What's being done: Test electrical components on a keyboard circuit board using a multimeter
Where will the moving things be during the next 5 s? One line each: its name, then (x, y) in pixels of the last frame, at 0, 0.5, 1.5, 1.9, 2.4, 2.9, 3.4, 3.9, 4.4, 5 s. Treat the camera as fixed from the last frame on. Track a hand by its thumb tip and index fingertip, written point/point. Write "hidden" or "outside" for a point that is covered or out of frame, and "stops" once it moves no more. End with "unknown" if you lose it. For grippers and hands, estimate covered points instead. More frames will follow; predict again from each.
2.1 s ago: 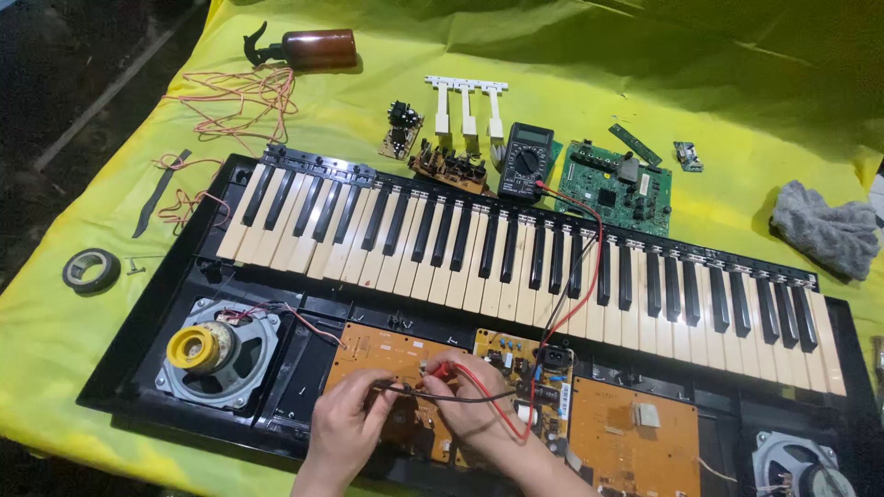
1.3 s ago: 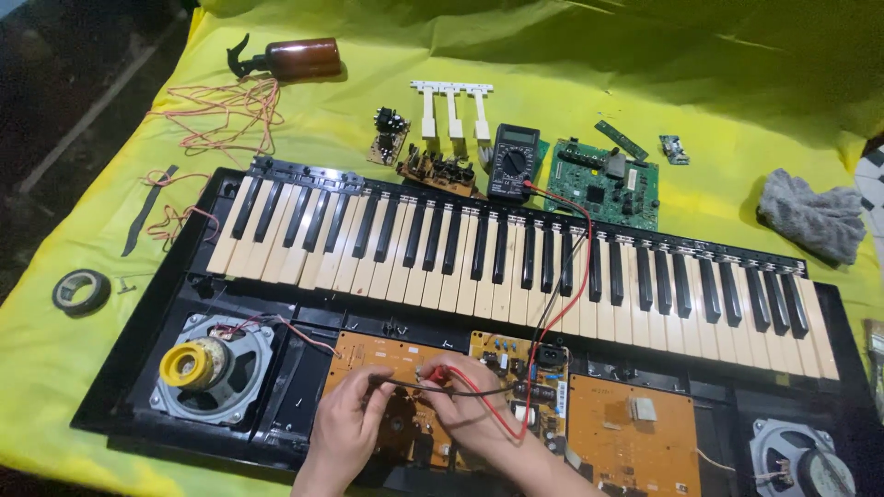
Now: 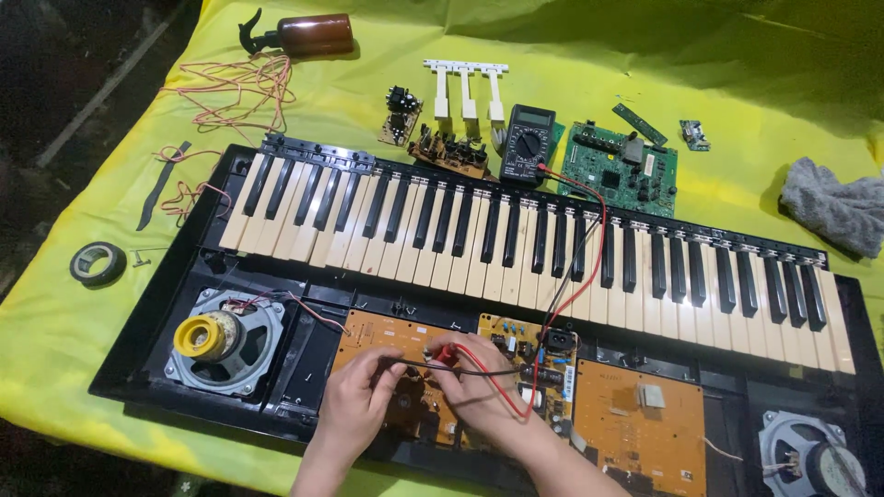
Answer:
red multimeter probe: (446, 355) (449, 351) (444, 356) (448, 355) (472, 396) (462, 387) (463, 390) stops
black multimeter probe: (391, 360) (398, 361) (397, 362) (397, 359) (398, 365) (398, 366) (401, 367) stops
right hand: (433, 361)/(429, 349) (438, 357)/(436, 349) (433, 360)/(429, 354) (434, 359)/(431, 350) (452, 398)/(453, 378) (463, 392)/(452, 376) (462, 395)/(451, 375) (457, 399)/(442, 379) (458, 402)/(444, 381) (462, 400)/(451, 382)

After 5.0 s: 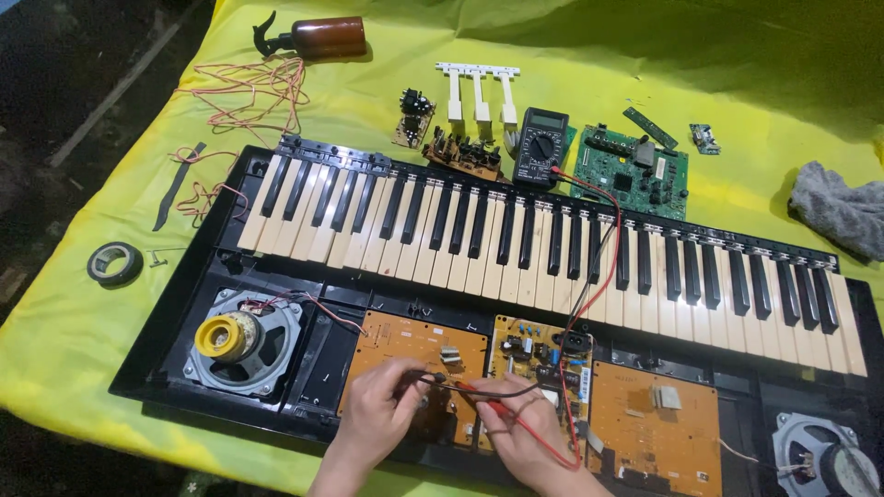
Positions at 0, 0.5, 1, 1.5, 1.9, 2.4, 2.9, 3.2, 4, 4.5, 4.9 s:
red multimeter probe: (479, 398) (480, 397) (480, 402) (478, 404) (474, 408) (470, 411) (468, 411) (467, 424) (467, 437) (467, 433) (464, 417)
black multimeter probe: (421, 376) (423, 378) (420, 376) (420, 380) (414, 382) (415, 383) (414, 384) (414, 387) (420, 399) (429, 411) (429, 405)
left hand: (423, 381)/(422, 373) (428, 382)/(426, 372) (426, 382)/(422, 374) (424, 385)/(421, 375) (423, 387)/(421, 380) (427, 387)/(425, 378) (426, 386)/(424, 379) (427, 391)/(424, 387) (435, 399)/(428, 395) stops
right hand: (481, 402)/(469, 385) (479, 405)/(473, 397) (481, 405)/(471, 397) (477, 411)/(467, 401) (475, 414)/(469, 407) (466, 416)/(460, 407) (465, 419)/(460, 411) (461, 427)/(454, 424) (454, 435)/(451, 430) (457, 433)/(447, 425) (463, 424)/(454, 416)

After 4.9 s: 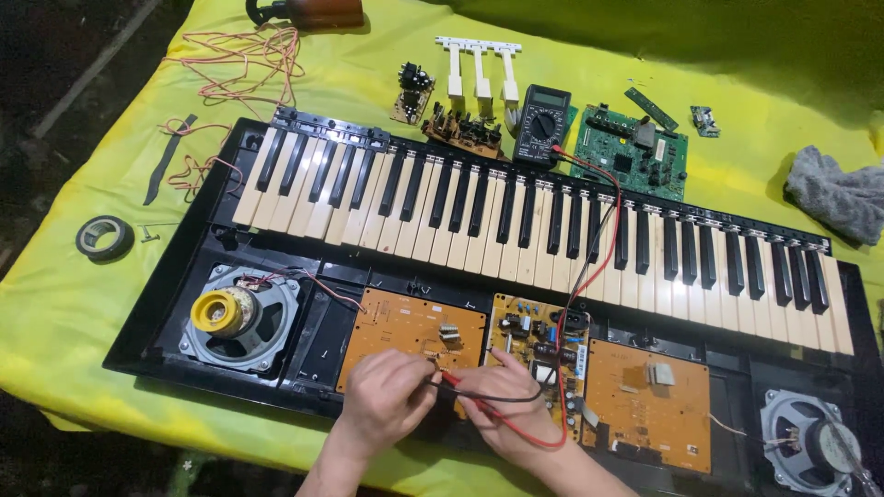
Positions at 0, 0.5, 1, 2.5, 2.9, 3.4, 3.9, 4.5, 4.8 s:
left hand: (437, 376)/(432, 374) (435, 373)/(431, 365) (433, 374)/(429, 366) (432, 369)/(432, 359) (431, 367)/(431, 355) (431, 366)/(431, 356) (428, 366)/(430, 356) (430, 367)/(432, 355) (436, 378)/(426, 371)

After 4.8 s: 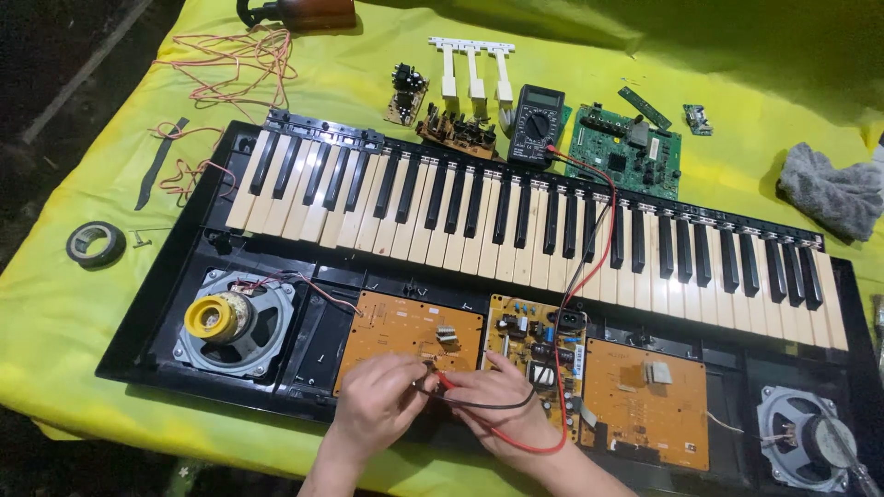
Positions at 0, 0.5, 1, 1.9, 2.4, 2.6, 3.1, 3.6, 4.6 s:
red multimeter probe: (459, 395) (453, 390) (451, 389) (474, 378) (472, 383) stops
left hand: (434, 381)/(424, 373) (426, 379)/(414, 380) (436, 387)/(420, 392) (433, 371)/(426, 361) (436, 378)/(427, 366) stops
right hand: (450, 404)/(444, 398) (448, 408)/(442, 400) (452, 407)/(444, 403) (473, 383)/(465, 369) (470, 387)/(463, 377) (468, 389)/(461, 383) (467, 393)/(460, 384) (465, 390)/(457, 380) (469, 389)/(465, 387)

